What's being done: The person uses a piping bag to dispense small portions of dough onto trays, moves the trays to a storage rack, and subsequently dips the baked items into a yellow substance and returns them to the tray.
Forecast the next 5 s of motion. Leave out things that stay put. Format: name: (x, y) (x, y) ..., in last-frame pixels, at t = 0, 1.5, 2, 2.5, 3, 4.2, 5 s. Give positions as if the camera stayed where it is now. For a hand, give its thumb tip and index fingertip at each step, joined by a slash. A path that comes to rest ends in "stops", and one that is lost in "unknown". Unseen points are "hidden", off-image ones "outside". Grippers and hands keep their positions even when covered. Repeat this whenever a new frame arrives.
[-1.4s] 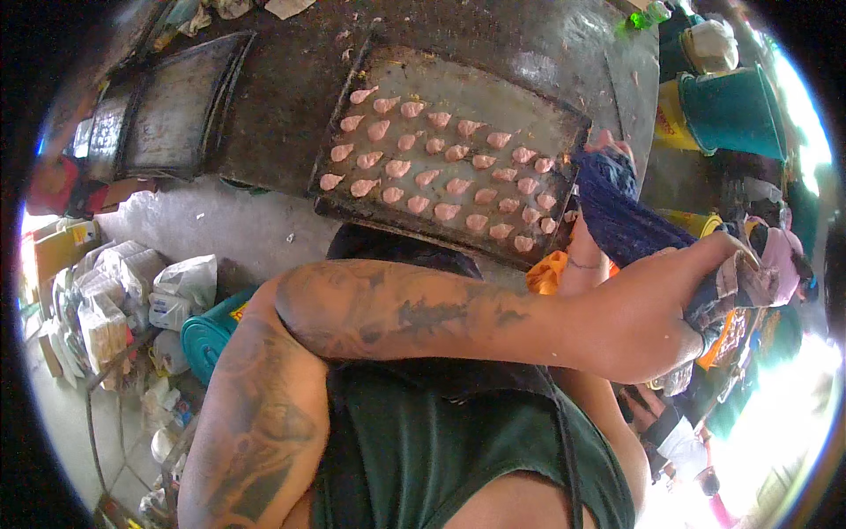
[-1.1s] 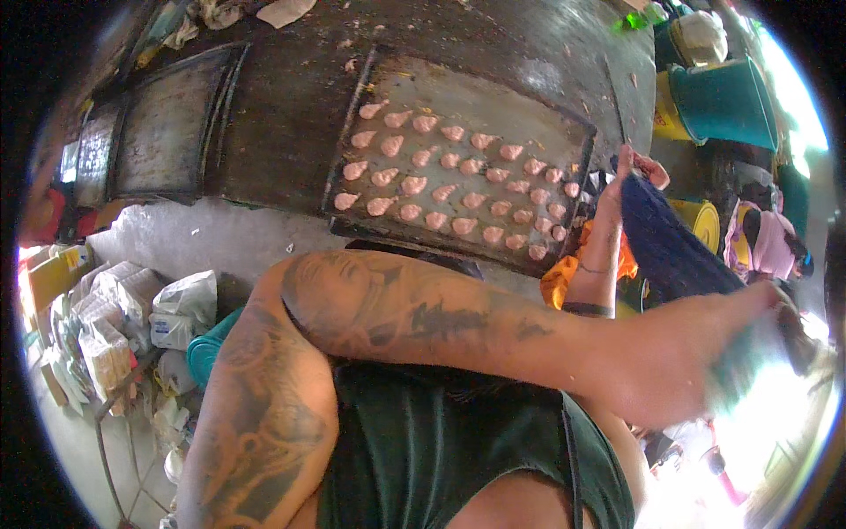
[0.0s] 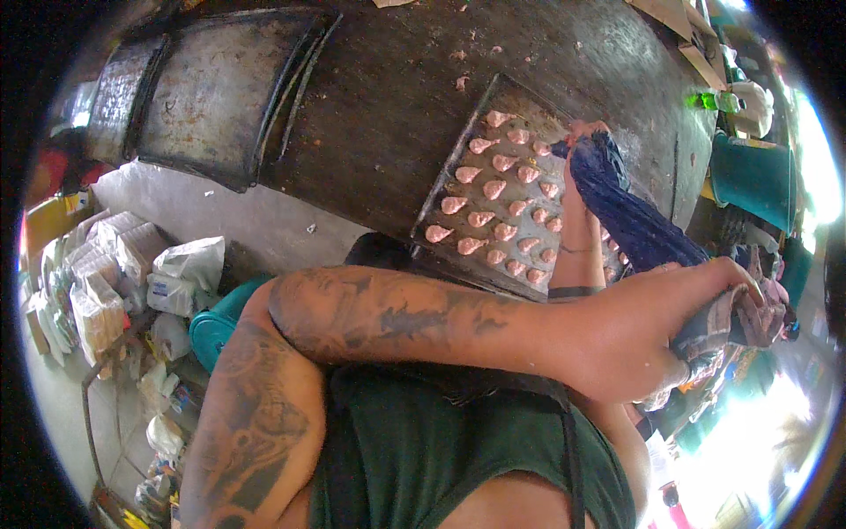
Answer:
blue cloth piping bag: (644, 230) (736, 341) (700, 302) (724, 296) (645, 165) (693, 262) (697, 290)
left hand: (691, 360)/(742, 294) (743, 450)/(772, 424) (717, 395)/(755, 365) (752, 421)/(788, 369) (737, 312)/(777, 230) (726, 365)/(759, 323) (710, 375)/(749, 344)
right hand: (593, 140)/(595, 146) (692, 222)/(703, 225) (653, 197)/(656, 210) (672, 180)/(669, 184) (565, 65)/(565, 81) (660, 184)/(652, 187) (693, 241)/(688, 239)

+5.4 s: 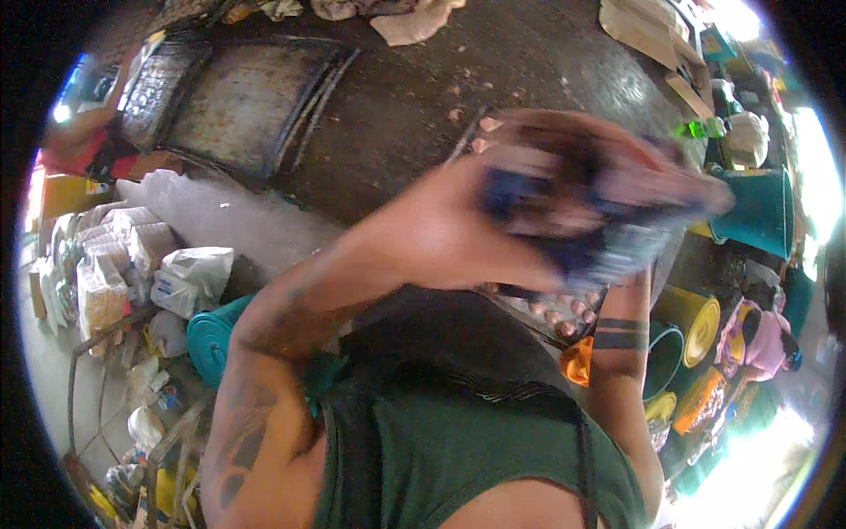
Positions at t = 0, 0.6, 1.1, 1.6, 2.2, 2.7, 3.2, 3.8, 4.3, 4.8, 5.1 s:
blue cloth piping bag: (601, 218) (342, 157) (361, 143) (361, 143) (361, 143) (340, 167) (311, 164) (640, 170) (668, 235) (706, 284) (788, 147)
metal baking tray with pink dough: (545, 307) (545, 307) (535, 236) (552, 236) (604, 106) (597, 88) stops
orange cloth: (578, 360) (578, 360) (607, 342) (616, 345) (609, 333) (642, 331) stops
left hand: (570, 296)/(630, 186) (283, 123)/(295, 58) (390, 244)/(390, 234) (394, 238)/(404, 222) (510, 87)/(516, 69) (340, 116)/(325, 99) (300, 88)/(296, 79) (382, 42)/outside (524, 179)/(554, 140) unknown
right hand: (645, 172)/(638, 171) (454, 155)/(461, 130) (605, 343)/(619, 339) (649, 351)/(635, 345) (615, 325)/(622, 323) (647, 291)/(666, 281) (397, 154)/(386, 138) (667, 169)/(672, 141) (662, 248)/(667, 233) (642, 216)/(646, 204) (625, 205)/(630, 188)

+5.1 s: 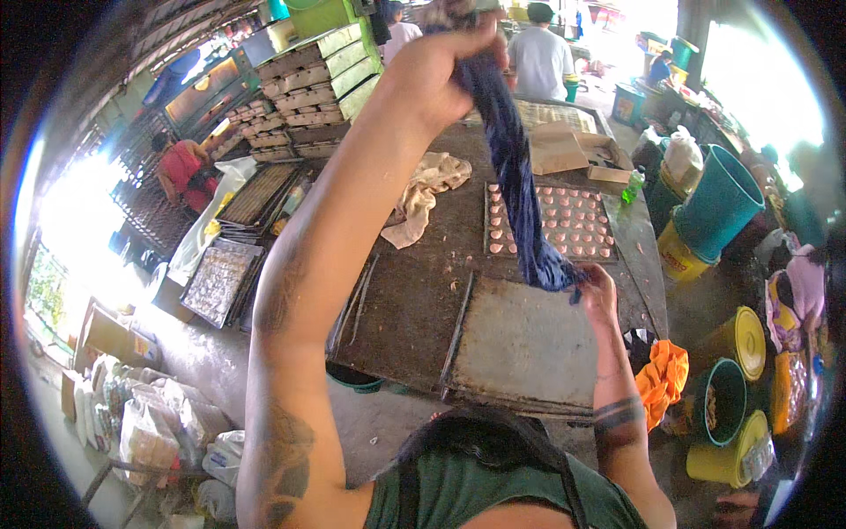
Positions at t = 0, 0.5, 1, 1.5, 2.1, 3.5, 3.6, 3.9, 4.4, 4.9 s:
blue cloth piping bag: (513, 172) (513, 201) (424, 239) (526, 258) (561, 377) (537, 378) (536, 379) (531, 376) (562, 379) (610, 384)
left hand: (486, 20)/(503, 23) outside outside/(502, 54) (533, 236)/(527, 217) (603, 456)/(606, 444) (557, 441)/(554, 424) (558, 440)/(554, 423) (560, 427)/(561, 415) (577, 426)/(575, 420) (622, 437)/(621, 432)
right hand: (578, 282)/(576, 270) (541, 72)/(545, 72) (475, 223)/(473, 226) (561, 215)/(556, 205) (541, 347)/(571, 329) (532, 350)/(525, 358) (530, 350)/(523, 359) (513, 350)/(516, 357) (541, 358)/(548, 362) (584, 361)/(588, 367)

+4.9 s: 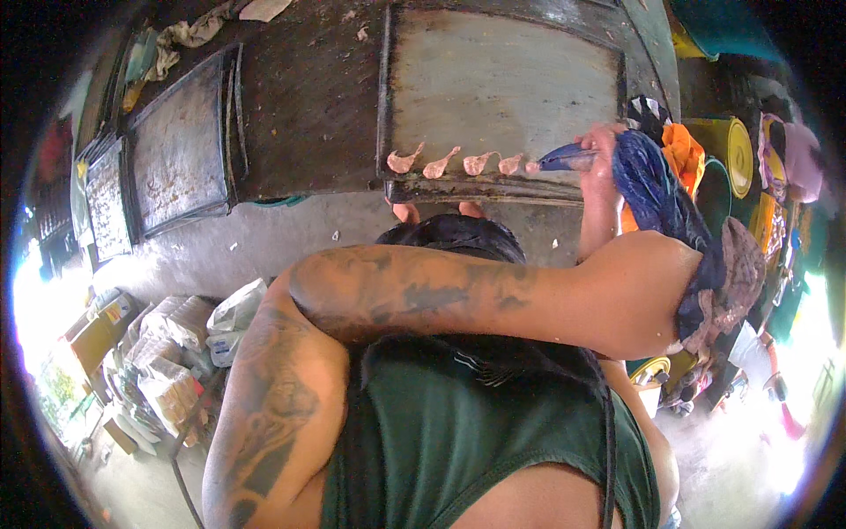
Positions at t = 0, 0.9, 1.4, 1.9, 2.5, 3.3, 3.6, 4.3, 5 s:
blue cloth piping bag: (657, 196) (687, 207) (602, 138) (535, 121) (609, 130) (674, 164) (680, 171) (657, 94) outside
left hand: (688, 321)/(683, 302) (728, 313)/(724, 299) (693, 278)/(684, 250) (617, 242)/(592, 211) (671, 252)/(660, 230) (726, 266)/(720, 249) (734, 276)/(731, 261) (750, 241)/(721, 206) unknown
right hand: (594, 130)/(599, 138) (633, 155)/(643, 156) (537, 73)/(531, 62) (461, 57)/(471, 70) (535, 78)/(539, 84) (603, 116)/(607, 110) (628, 125)/(628, 127) (561, 42)/(565, 57) outside

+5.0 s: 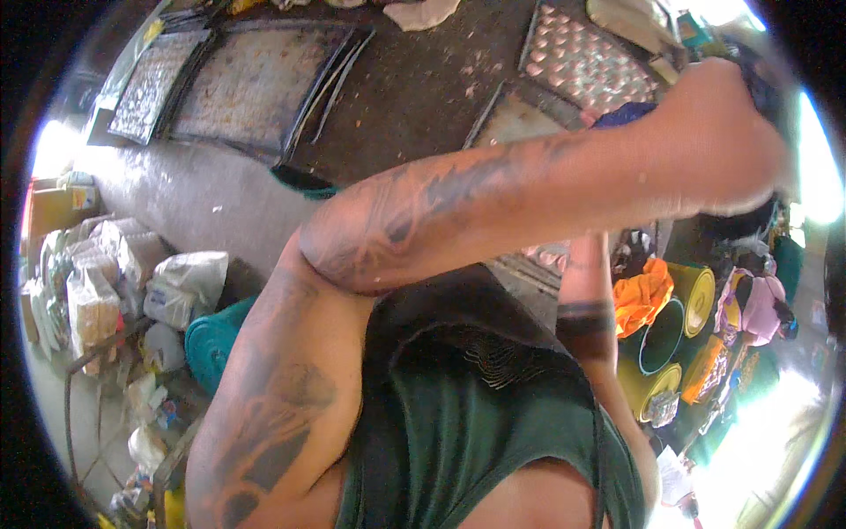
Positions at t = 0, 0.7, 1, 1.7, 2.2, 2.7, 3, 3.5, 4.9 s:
blue cloth piping bag: (631, 115) (663, 229) (610, 206) (641, 236) (659, 263) (669, 284) (691, 266) (592, 166) (703, 202)
left hand: (780, 192)/(757, 174) (713, 350)/(710, 322) (649, 307)/(642, 272) (682, 319)/(676, 308) (696, 332)/(694, 326) (696, 357)/(700, 341) (733, 346)/(733, 325) (657, 235)/(645, 214) (785, 278)/(786, 264)
right hand: (586, 114)/(588, 124) (609, 152)/(602, 158) (552, 148)/(554, 160) (607, 174)/(605, 186) (622, 208)/(618, 215) (638, 228)/(639, 238) (648, 202)/(644, 215) (519, 109)/(524, 122) (673, 187)/(679, 197)

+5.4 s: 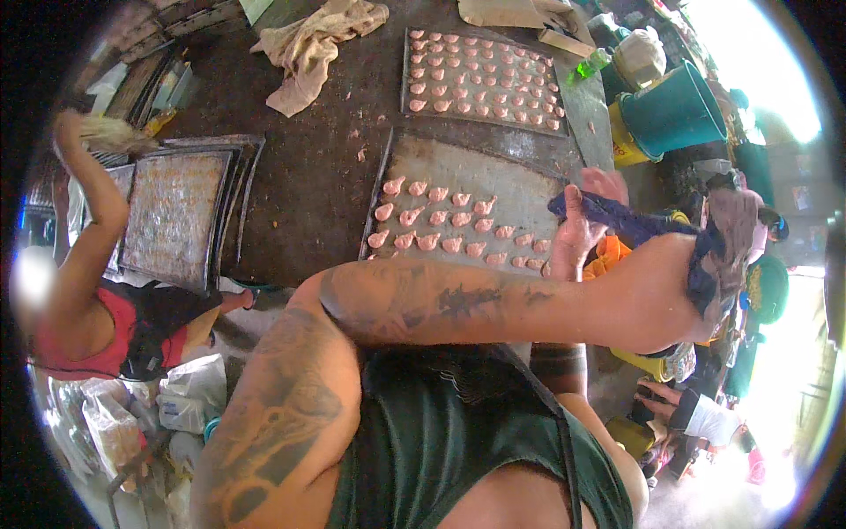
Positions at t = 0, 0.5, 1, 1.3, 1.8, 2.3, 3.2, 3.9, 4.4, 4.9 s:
blue cloth piping bag: (645, 227) (635, 255) (635, 243) (640, 246) (629, 233) (516, 170) (578, 199) (610, 235) (639, 237) (511, 159)
left hand: (706, 316)/(712, 298) (681, 346)/(682, 330) (664, 320)/(662, 309) (670, 322)/(670, 308) (669, 321)/(665, 304) (565, 233)/(546, 215) (624, 274)/(618, 253) (642, 311)/(636, 294) (661, 319)/(668, 290) (557, 223)/(550, 203)
right hand: (585, 182)/(605, 185) (577, 192)/(576, 193) (580, 179)/(578, 192) (594, 189)/(588, 197) (572, 162)/(562, 165) (451, 112)/(456, 125) (531, 147)/(533, 159) (585, 195)/(583, 203) (611, 177)/(611, 185) (445, 101)/(449, 118)

